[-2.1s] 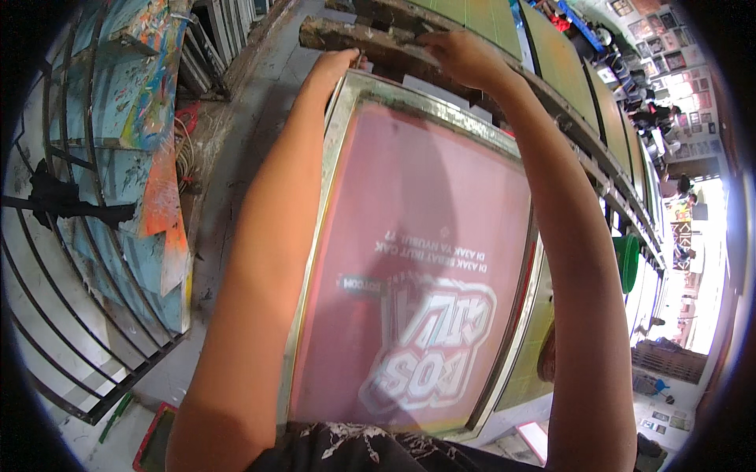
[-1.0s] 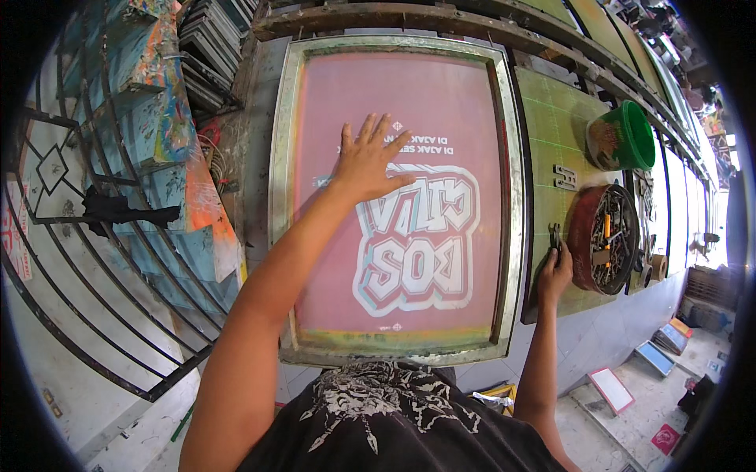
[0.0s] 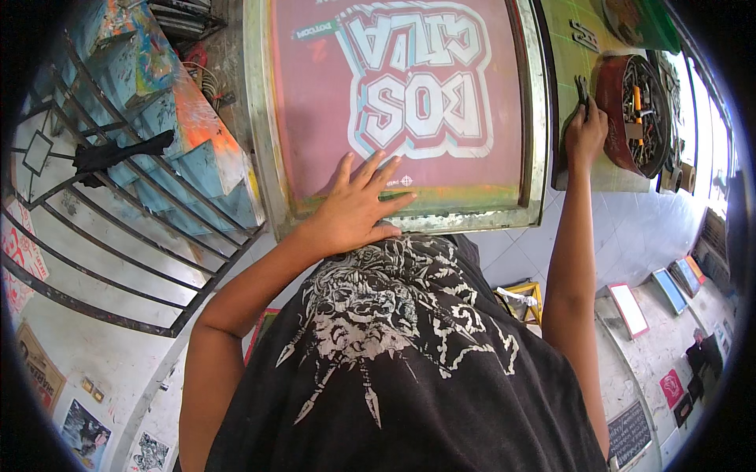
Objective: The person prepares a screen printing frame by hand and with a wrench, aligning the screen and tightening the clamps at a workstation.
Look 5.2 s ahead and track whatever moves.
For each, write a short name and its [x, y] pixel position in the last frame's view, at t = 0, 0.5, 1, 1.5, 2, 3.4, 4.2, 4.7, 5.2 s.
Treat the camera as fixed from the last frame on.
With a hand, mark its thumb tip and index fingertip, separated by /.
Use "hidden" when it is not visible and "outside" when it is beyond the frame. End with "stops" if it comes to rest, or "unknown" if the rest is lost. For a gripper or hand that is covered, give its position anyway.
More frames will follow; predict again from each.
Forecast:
metal screen printing frame with pink mesh: [399, 53] [399, 53] [399, 53] [399, 53] [399, 53] [399, 53] [396, 36] [396, 40] [395, 48]
left hand: [397, 230]/[416, 191] [397, 226]/[410, 188] [369, 101]/[346, 51] [376, 97]/[349, 52] [375, 97]/[349, 51] [274, 140]/[255, 107] [286, 184]/[274, 172] [283, 180]/[271, 170] [287, 191]/[271, 181]
right hand: [582, 106]/[589, 96] [583, 108]/[590, 99] [586, 115]/[594, 106] [590, 118]/[598, 111] [590, 118]/[598, 112] [595, 115]/[606, 106] [543, 171]/[533, 159] [537, 169]/[528, 156] [541, 182]/[536, 172]

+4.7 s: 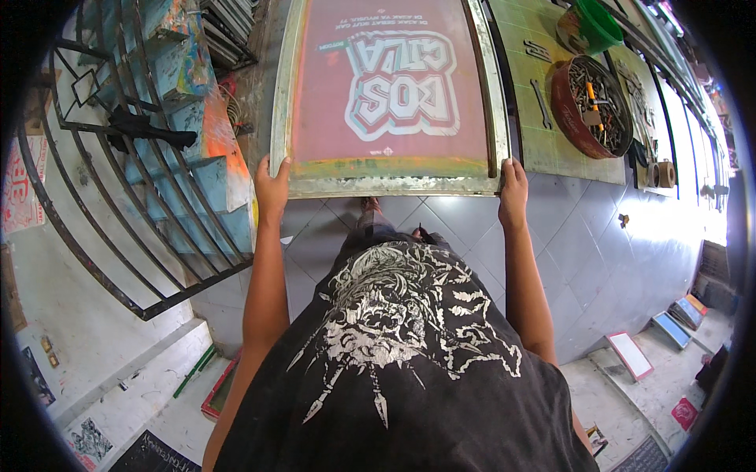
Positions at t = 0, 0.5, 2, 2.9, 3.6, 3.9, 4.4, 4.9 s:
left hand: [288, 159]/[279, 154] [289, 170]/[277, 163] [282, 160]/[278, 175] [309, 195]/[283, 184] [298, 174]/[277, 165] [295, 168]/[277, 155] [297, 158]/[281, 145] [274, 146]/[264, 136]
right hand: [507, 161]/[499, 156] [512, 173]/[509, 170] [501, 163]/[522, 156] [489, 171]/[508, 160] [486, 178]/[506, 165] [492, 172]/[512, 163] [516, 158]/[530, 152] [547, 66]/[540, 46]

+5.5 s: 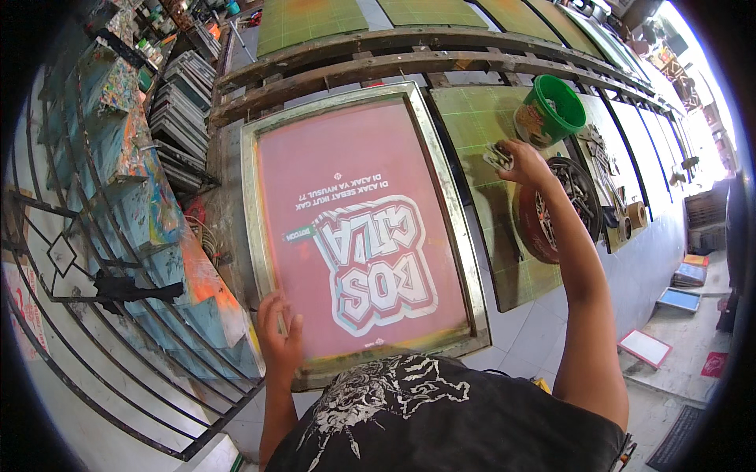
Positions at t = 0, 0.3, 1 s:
slotted metal brackets: [499, 157] [450, 184] [386, 200]
left hand: [298, 316]/[287, 305] [331, 231]/[346, 226] [383, 210]/[393, 195]
right hand: [502, 173]/[500, 147] [462, 199]/[436, 161] [400, 218]/[402, 207]

